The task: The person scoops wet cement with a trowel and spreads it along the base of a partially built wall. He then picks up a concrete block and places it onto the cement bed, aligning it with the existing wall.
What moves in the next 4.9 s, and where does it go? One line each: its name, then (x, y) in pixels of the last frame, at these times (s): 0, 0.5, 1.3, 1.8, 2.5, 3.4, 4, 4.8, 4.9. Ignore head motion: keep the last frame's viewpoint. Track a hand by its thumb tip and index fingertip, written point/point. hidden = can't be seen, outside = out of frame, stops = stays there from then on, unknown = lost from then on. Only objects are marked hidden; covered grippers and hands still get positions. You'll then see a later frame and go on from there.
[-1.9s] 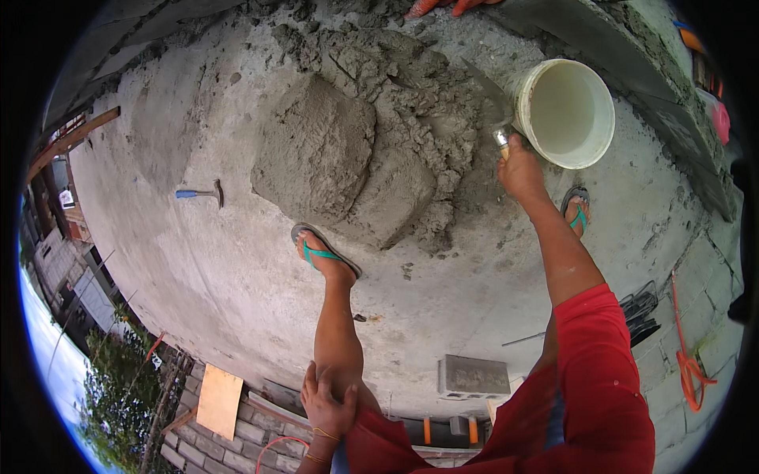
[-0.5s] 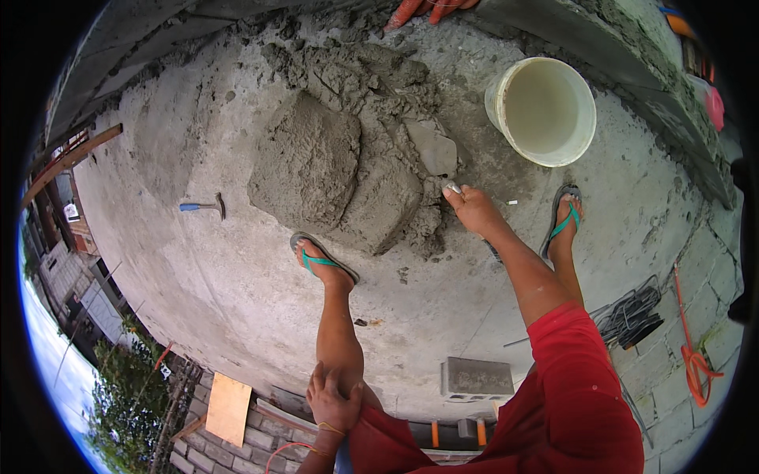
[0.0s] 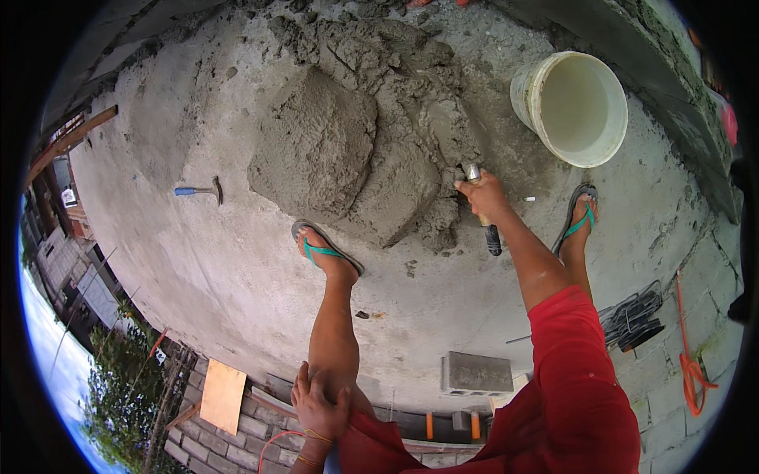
steel trowel with wooden handle: (472, 175) (505, 200) hidden hidden hidden hidden hidden hidden hidden
left hand: (345, 394)/(323, 373) (338, 370)/(311, 351) (379, 416)/(366, 407) (360, 400)/(340, 382) (386, 376)/(357, 357) (383, 375)/(350, 353) (386, 377)/(359, 357) (377, 376)/(354, 357) (373, 377)/(348, 355)
right hand: (458, 186)/(469, 187) (490, 238)/(507, 226) unknown

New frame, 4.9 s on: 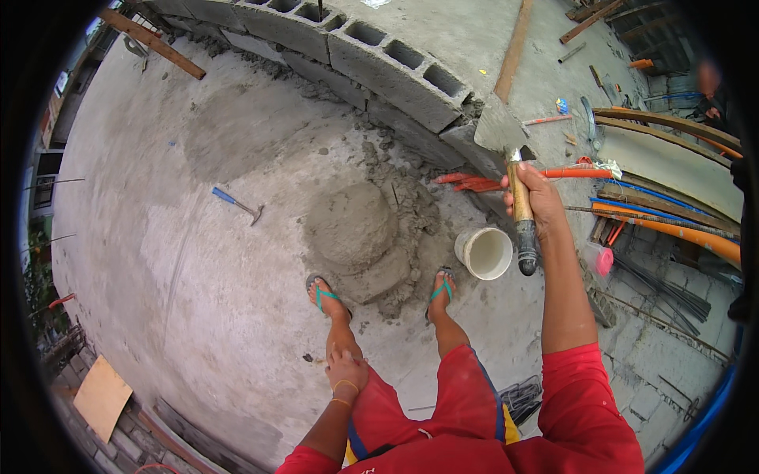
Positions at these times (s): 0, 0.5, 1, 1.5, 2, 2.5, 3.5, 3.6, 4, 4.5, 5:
steel trowel with wooden handle: (514, 164) (497, 313) (448, 304) (421, 299) (425, 267) (419, 291) (419, 260) (431, 272) (415, 271) (427, 261) (430, 312)
left hand: (365, 361)/(345, 350) (361, 356)/(340, 341) (421, 408)/(399, 402) (419, 426)/(399, 417) (436, 427)/(415, 422) (438, 422)/(417, 417) (448, 415)/(428, 412) stops
right hand: (518, 163)/(511, 167) (494, 336)/(499, 329) (446, 308)/(452, 308) (417, 302)/(423, 308) (443, 271)/(436, 267) (427, 306)/(426, 294) (428, 272)/(425, 260) (440, 285)/(437, 272) (435, 288)/(430, 276) (442, 281)/(439, 271) (425, 321)/(435, 308)

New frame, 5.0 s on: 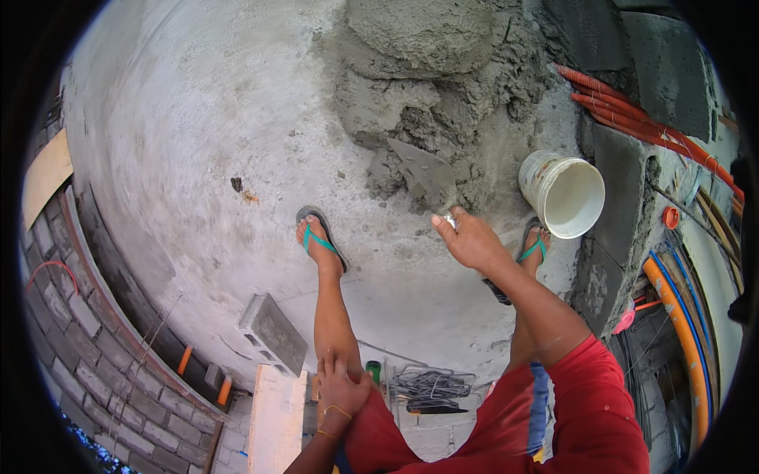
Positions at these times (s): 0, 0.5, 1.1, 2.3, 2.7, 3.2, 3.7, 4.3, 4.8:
steel trowel with wooden handle: (446, 213) (485, 204) (505, 199) (493, 269) (472, 198) (447, 270) (495, 186) (414, 185) (403, 232)
right hand: (435, 220)/(456, 214) (482, 194)/(483, 212) (581, 175)/(571, 179) (473, 280)/(481, 277) (461, 210)/(462, 206) (448, 287)/(455, 280) (480, 198)/(488, 197) (400, 197)/(405, 194) (396, 256)/(406, 252)

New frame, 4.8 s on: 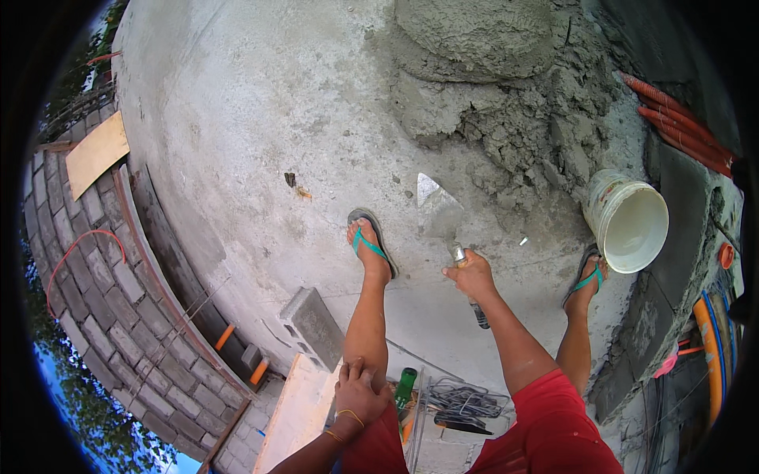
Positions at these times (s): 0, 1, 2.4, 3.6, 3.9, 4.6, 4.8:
steel trowel with wooden handle: (454, 246) (565, 226) (538, 287) (620, 219) (547, 217) (543, 227) (548, 213)
white plastic bucket with blue label: (626, 220) (626, 220) (626, 220) (445, 211) (339, 177) stops
left hand: (387, 389)/(371, 370) (377, 385)/(361, 364) (510, 346)/(509, 312) (407, 251)/(405, 231) (330, 216)/(336, 210) (355, 291)/(339, 270) (356, 386)/(341, 359)
right hand: (445, 270)/(456, 267) (575, 216)/(552, 241) (528, 294)/(521, 307) (604, 231)/(611, 227) (536, 230)/(548, 222) (524, 237)/(529, 232) (535, 229)/(550, 224)

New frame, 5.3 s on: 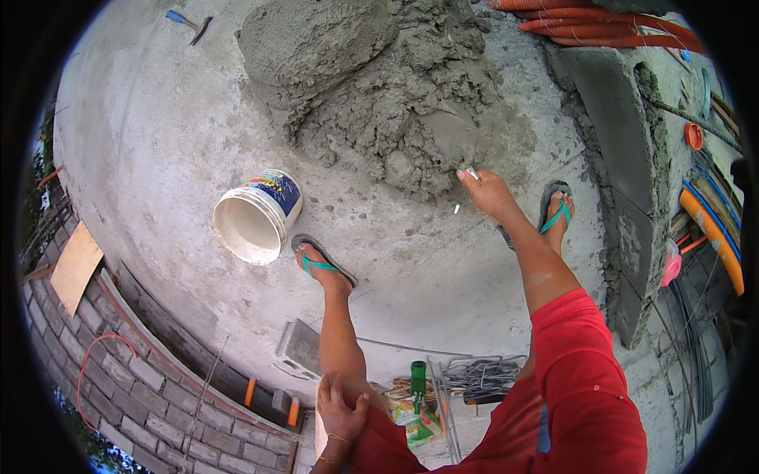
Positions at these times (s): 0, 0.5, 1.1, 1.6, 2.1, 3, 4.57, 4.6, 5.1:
steel trowel with wooden handle: (470, 172) (477, 177) (452, 178) (474, 178) (499, 240) (600, 260) (639, 175) (638, 166) (628, 241)
left hand: (365, 400)/(338, 379) (360, 396)/(333, 375) (358, 396)/(332, 375) (362, 395)/(337, 375) (354, 395)/(329, 375) (366, 374)/(336, 357) (377, 371)/(344, 356) stops
right hand: (458, 176)/(472, 193) (482, 197)/(486, 187) (446, 199)/(449, 195) (455, 186)/(470, 187) (484, 239)/(486, 251) (582, 277)/(588, 278) (643, 200)/(636, 206) (639, 185)/(633, 193) (619, 238)/(619, 237)

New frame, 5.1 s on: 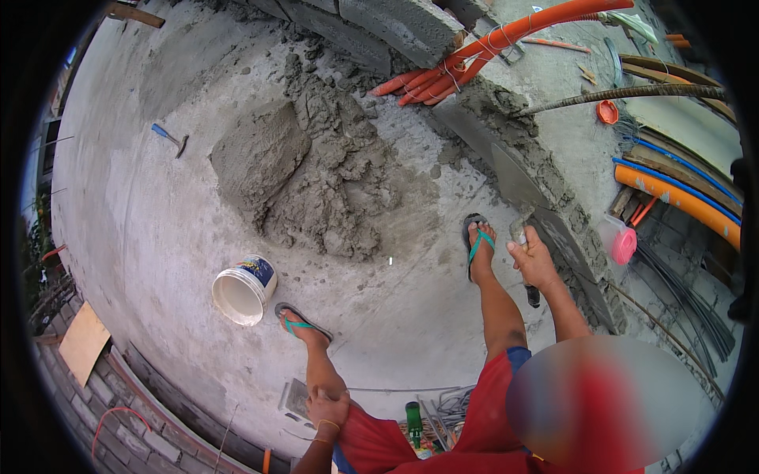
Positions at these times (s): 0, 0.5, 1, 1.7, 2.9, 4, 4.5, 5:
steel trowel with wooden handle: (522, 239) (455, 216) (387, 229) (372, 232) (363, 224) (564, 205) (467, 277) (394, 285)
left hand: (346, 395)/(323, 388) (356, 411)/(334, 401) (354, 411)/(333, 403) (330, 414)/(313, 403) (319, 412)/(305, 401) (350, 391)/(328, 387) (313, 400)/(294, 386) (301, 416)/(286, 401)
right hand: (508, 240)/(516, 239) (451, 228)/(464, 217) (394, 246)/(396, 234) (367, 244)/(372, 238) (358, 239)/(361, 234) (562, 219)/(571, 210) (454, 289)/(462, 294) (390, 292)/(399, 300)

